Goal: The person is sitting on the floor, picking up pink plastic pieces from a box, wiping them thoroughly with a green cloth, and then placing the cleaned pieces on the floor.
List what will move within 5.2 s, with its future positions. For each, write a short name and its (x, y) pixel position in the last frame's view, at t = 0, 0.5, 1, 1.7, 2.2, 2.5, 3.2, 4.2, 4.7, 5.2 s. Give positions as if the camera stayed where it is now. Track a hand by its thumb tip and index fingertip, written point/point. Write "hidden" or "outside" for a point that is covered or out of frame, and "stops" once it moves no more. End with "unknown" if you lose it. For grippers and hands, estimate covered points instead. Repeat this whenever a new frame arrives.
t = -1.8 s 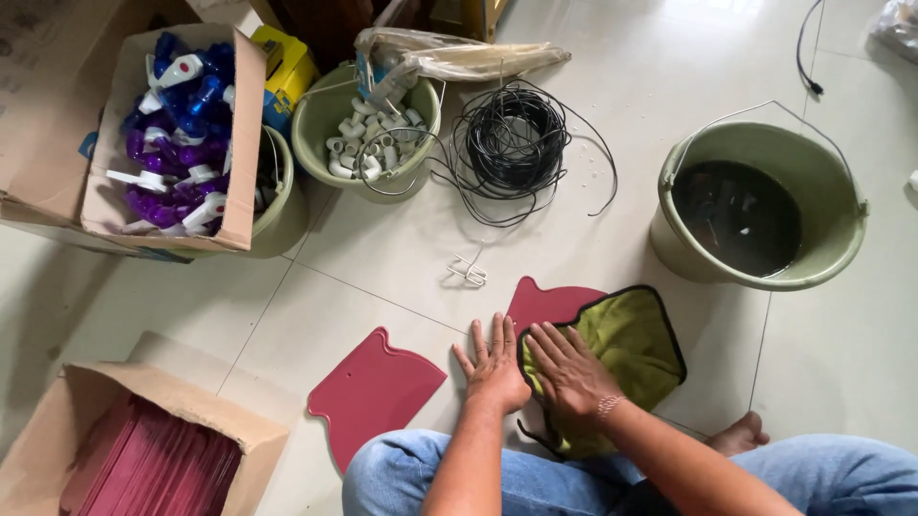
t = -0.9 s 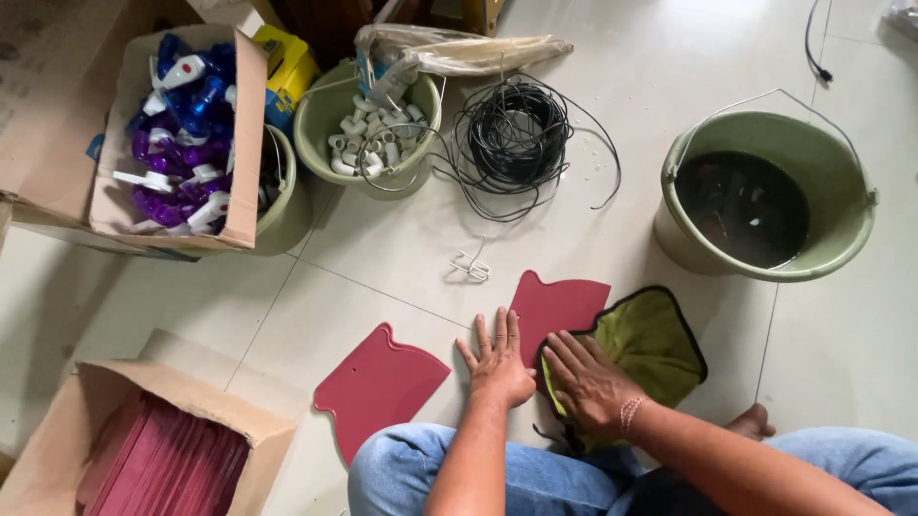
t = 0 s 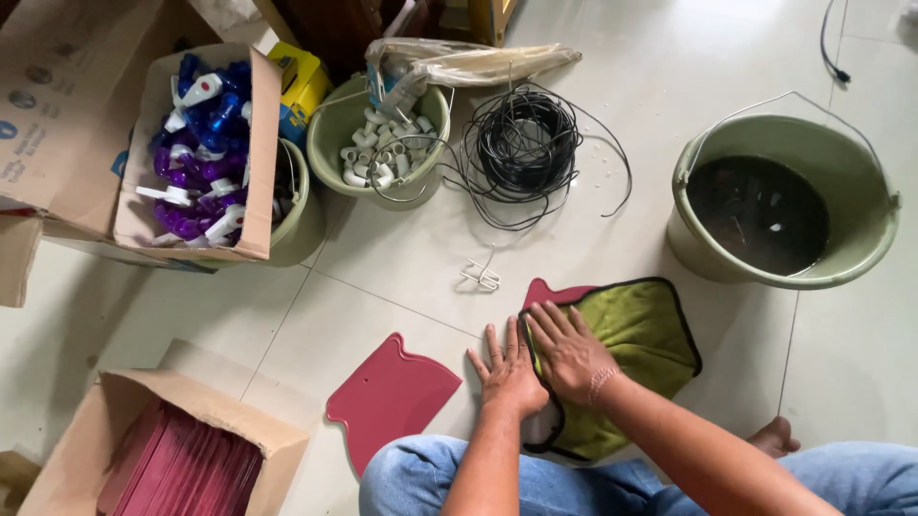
pink plastic scraper: (548, 295) hidden hidden (542, 295) (534, 299) (533, 296) (534, 296) (551, 301) (551, 311) (552, 323)
right hand: (540, 359)/(526, 320) (538, 326)/(528, 288) (531, 320)/(533, 287) (540, 338)/(545, 302) (551, 323)/(548, 289) (547, 320)/(547, 291) (546, 312)/(548, 289) (547, 361)/(538, 331) (560, 359)/(549, 324) (574, 331)/(577, 294)

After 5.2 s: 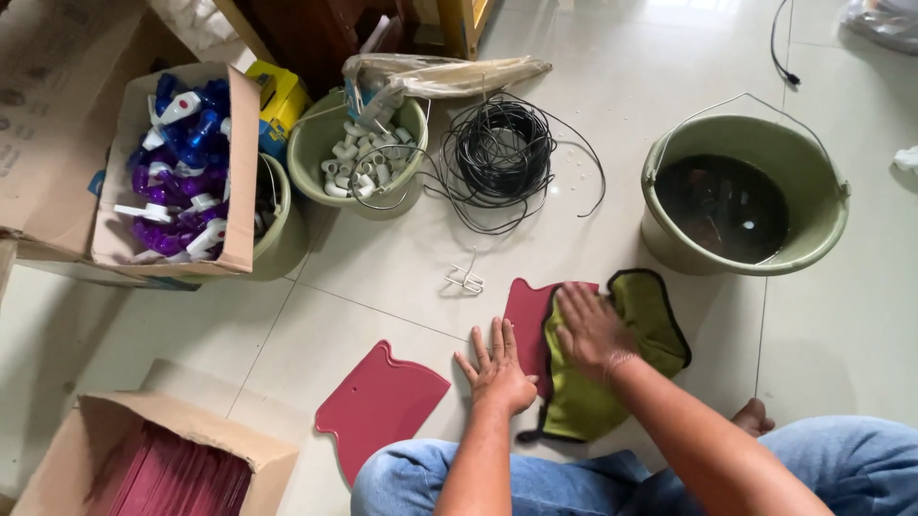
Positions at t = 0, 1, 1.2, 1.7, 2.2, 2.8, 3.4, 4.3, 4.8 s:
green cloth with black trim: (610, 354) (620, 352) (621, 359) (622, 360) (605, 353) (602, 357) (655, 348) (701, 308) (637, 339)
pink plastic scraper: (534, 322) (520, 324) (529, 320) (526, 308) (527, 296) (531, 306) (545, 316) (566, 300) (548, 317)
left hand: (533, 380)/(506, 324) (506, 378)/(492, 335) (535, 376)/(503, 337) (516, 371)/(503, 334) (507, 369)/(504, 333) (508, 368)/(502, 335) (553, 383)/(535, 352) (526, 328)/(518, 327) (504, 351)/(501, 333)
right hand: (557, 330)/(557, 294) (569, 367)/(557, 333) (574, 350)/(571, 319) (560, 356)/(552, 322) (523, 377)/(516, 344) (536, 425)/(524, 376) (620, 319)/(616, 298) (739, 280)/(724, 266) (572, 375)/(560, 348)

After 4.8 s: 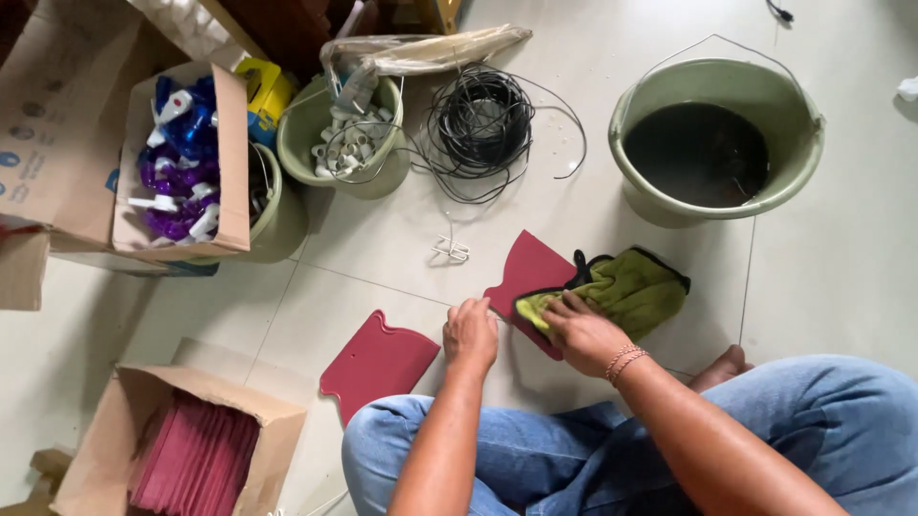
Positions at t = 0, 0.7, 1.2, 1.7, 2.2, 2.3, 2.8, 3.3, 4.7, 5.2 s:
green cloth with black trim: (614, 294) (572, 288) (583, 292) (595, 296) (587, 289) (580, 285) (574, 273) (574, 280) (596, 266) (605, 258)
pink plastic scraper: (532, 280) (511, 264) (517, 271) (523, 274) (519, 269) (517, 261) (525, 289) (519, 262) (511, 300) (520, 304)
left hand: (489, 313)/(488, 297) (490, 336)/(484, 304) (486, 329)/(486, 302) (483, 331)/(489, 302) (483, 330)/(488, 304) (481, 330)/(489, 304) (511, 356)/(514, 344) (527, 367)/(526, 365) (525, 369)/(531, 341) (522, 365)/(525, 336)
right hand: (551, 331)/(540, 307) (501, 367)/(497, 306) (517, 382)/(506, 324) (542, 375)/(521, 330) (528, 363)/(508, 316) (514, 359)/(501, 303) (504, 315)/(487, 282) (501, 331)/(491, 297) (504, 281)/(511, 250) (518, 260)/(519, 231)

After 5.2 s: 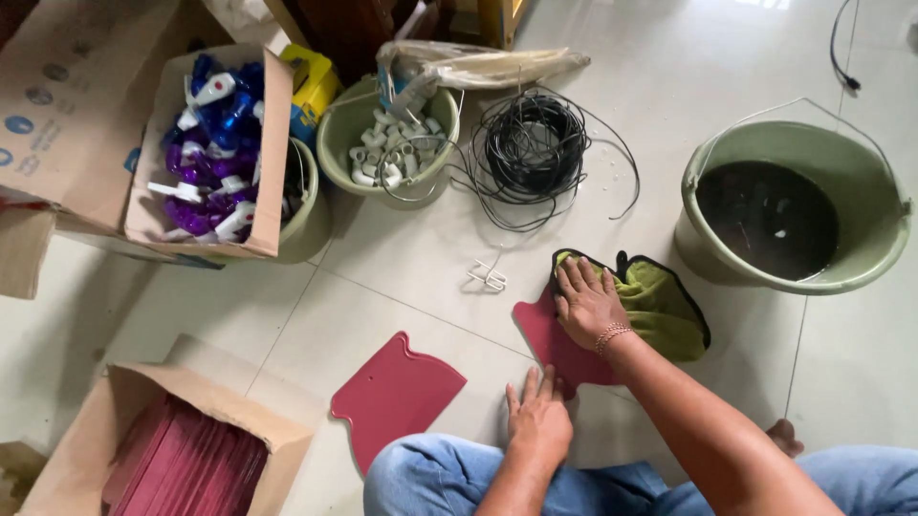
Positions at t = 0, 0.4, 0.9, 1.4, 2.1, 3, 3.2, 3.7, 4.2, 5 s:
green cloth with black trim: (645, 305) (686, 358) (695, 369) (659, 356) (718, 346) (722, 361) stops
pink plastic scraper: (555, 344) (569, 327) (572, 328) (558, 316) (597, 351) (561, 322) (562, 318) (571, 357) stops
white wire hook: (488, 275) (488, 275) (488, 275) (488, 275) (488, 275) (488, 275) (488, 275) (493, 276) (533, 278) (529, 272)
left hand: (554, 410)/(557, 377) (550, 415)/(560, 378) (552, 415)/(559, 378) (555, 430)/(560, 401) (549, 434)/(553, 380) (556, 358)/(550, 351) (531, 330)/(540, 330) (497, 275)/(487, 252) (536, 282)/(544, 282) (557, 295)/(550, 288)
right hand: (557, 298)/(559, 266) (604, 357)/(609, 327) (612, 356)/(620, 328) (564, 344)/(559, 310) (663, 332)/(647, 306) (590, 379)/(578, 361) (614, 340)/(609, 337) (613, 312)/(607, 308) (611, 298)/(601, 303) (610, 295)/(603, 299)

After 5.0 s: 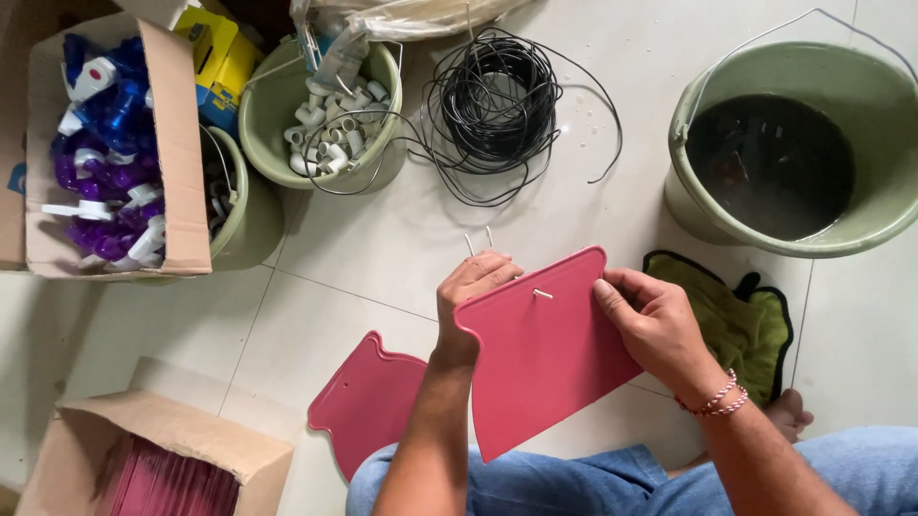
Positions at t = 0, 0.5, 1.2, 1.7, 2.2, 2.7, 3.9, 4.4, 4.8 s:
green cloth with black trim: (724, 330) (724, 330) (724, 330) (724, 330) (724, 330) (727, 321) (657, 332) (657, 333) (639, 332)
pink plastic scraper: (545, 351) (543, 339) (533, 307) (452, 264) (438, 243) (421, 249) stops
pink plastic scraper: (366, 398) (366, 398) (366, 398) (366, 398) (366, 398) (383, 387) (551, 309) (526, 306) (528, 312)
white wire hook: (495, 261) (536, 288) (501, 260) (403, 245) (389, 202) stops
left hand: (528, 286)/(521, 277) (501, 294)/(504, 272) (504, 270)/(511, 266) (428, 254)/(411, 221) (390, 214)/(385, 198) (373, 389)/(339, 364) (537, 313)/(524, 270) (523, 373)/(491, 294) (532, 371)/(493, 307)
right hand: (588, 283)/(581, 287) (592, 301)/(588, 292) (575, 315)/(584, 279) (568, 328)/(573, 291) (566, 330)/(570, 293) (644, 314)/(660, 296) (670, 265)/(666, 255) (552, 340)/(565, 298) (547, 360)/(530, 333)

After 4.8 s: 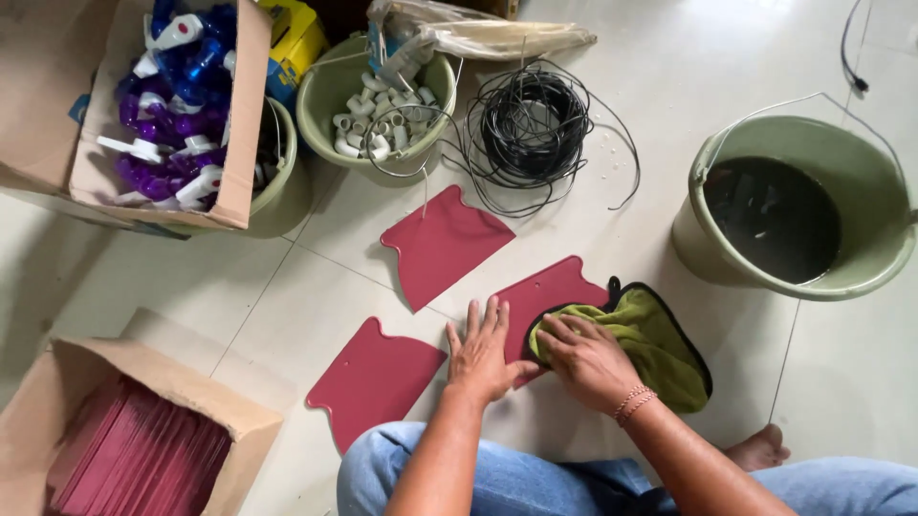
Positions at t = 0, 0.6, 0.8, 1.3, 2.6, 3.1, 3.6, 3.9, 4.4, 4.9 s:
green cloth with black trim: (638, 344) (633, 329) (644, 307) (644, 318) (644, 321) (632, 315) (626, 314) (642, 310) (649, 306) (636, 311)
right hand: (548, 361)/(535, 334) (524, 318)/(521, 290) (558, 288)/(558, 261) (550, 294)/(554, 264) (555, 292)/(559, 265) (535, 308)/(532, 277) (529, 325)/(527, 295) (556, 287)/(568, 262) (567, 275)/(583, 254) (540, 291)/(546, 262)

